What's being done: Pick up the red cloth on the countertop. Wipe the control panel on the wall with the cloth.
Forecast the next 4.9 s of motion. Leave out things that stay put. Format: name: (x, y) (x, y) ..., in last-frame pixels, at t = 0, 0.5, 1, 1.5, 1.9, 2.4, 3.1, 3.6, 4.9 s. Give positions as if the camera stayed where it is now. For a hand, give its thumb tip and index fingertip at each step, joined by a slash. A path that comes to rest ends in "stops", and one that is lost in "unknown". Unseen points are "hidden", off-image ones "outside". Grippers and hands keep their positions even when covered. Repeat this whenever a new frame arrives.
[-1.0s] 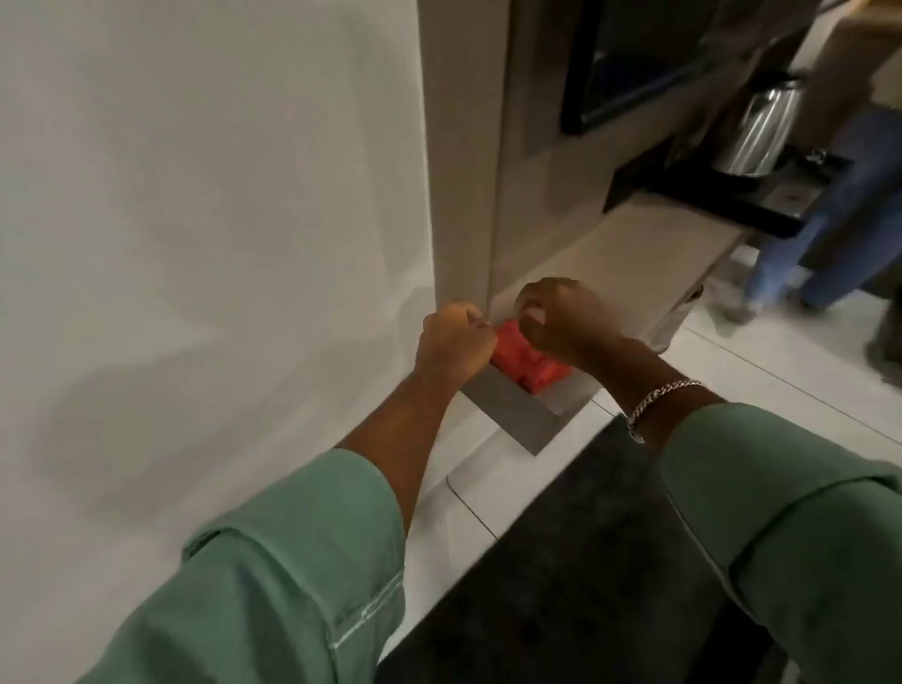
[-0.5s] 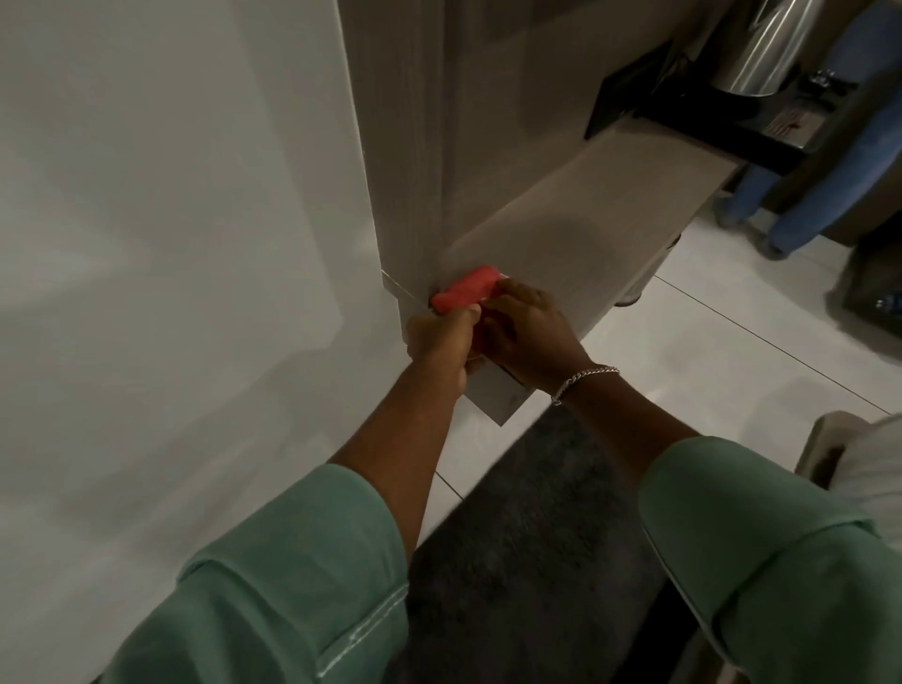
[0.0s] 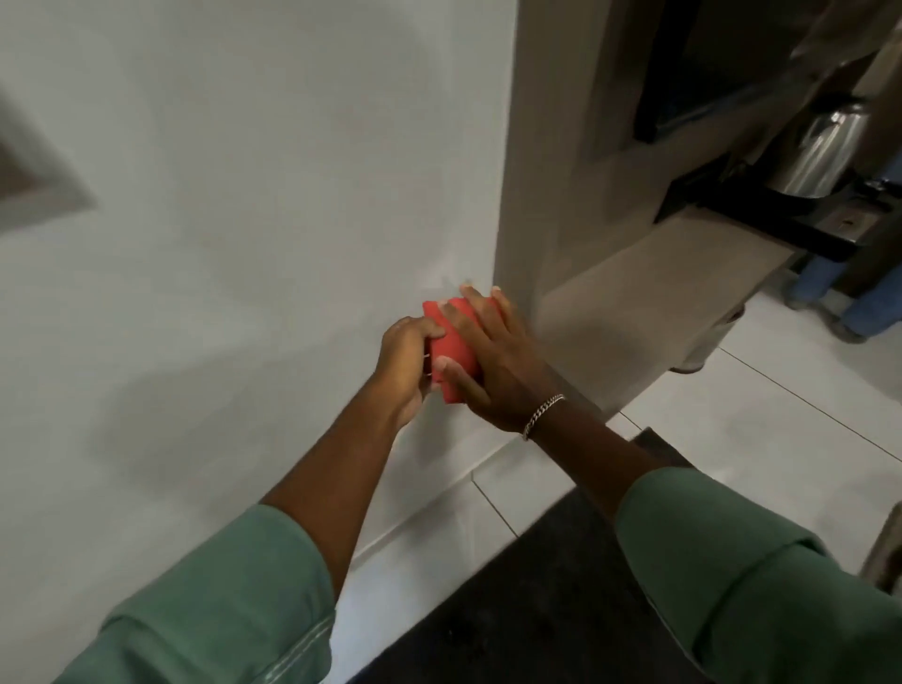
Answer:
red cloth: (452, 346) outside hidden hidden hidden hidden hidden hidden hidden
left hand: (438, 333)/(450, 327) outside unknown
right hand: (436, 356)/(444, 300) outside unknown

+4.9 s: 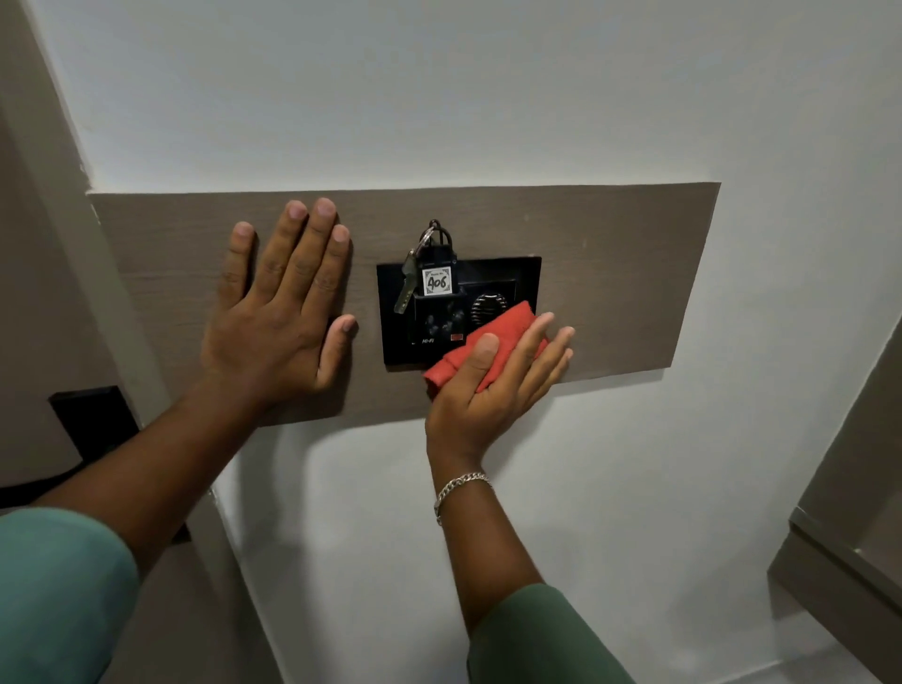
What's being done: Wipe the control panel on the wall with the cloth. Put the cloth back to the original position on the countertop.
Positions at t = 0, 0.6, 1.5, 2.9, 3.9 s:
red cloth: (486, 350) (503, 309) (438, 327) (531, 369) outside
left hand: (346, 307)/(329, 218) (346, 306)/(330, 220) (347, 306)/(333, 219) (495, 358)/(471, 348) outside
right hand: (495, 336)/(541, 315) (459, 314)/(497, 262) (383, 358)/(458, 284) (504, 408)/(544, 305) outside

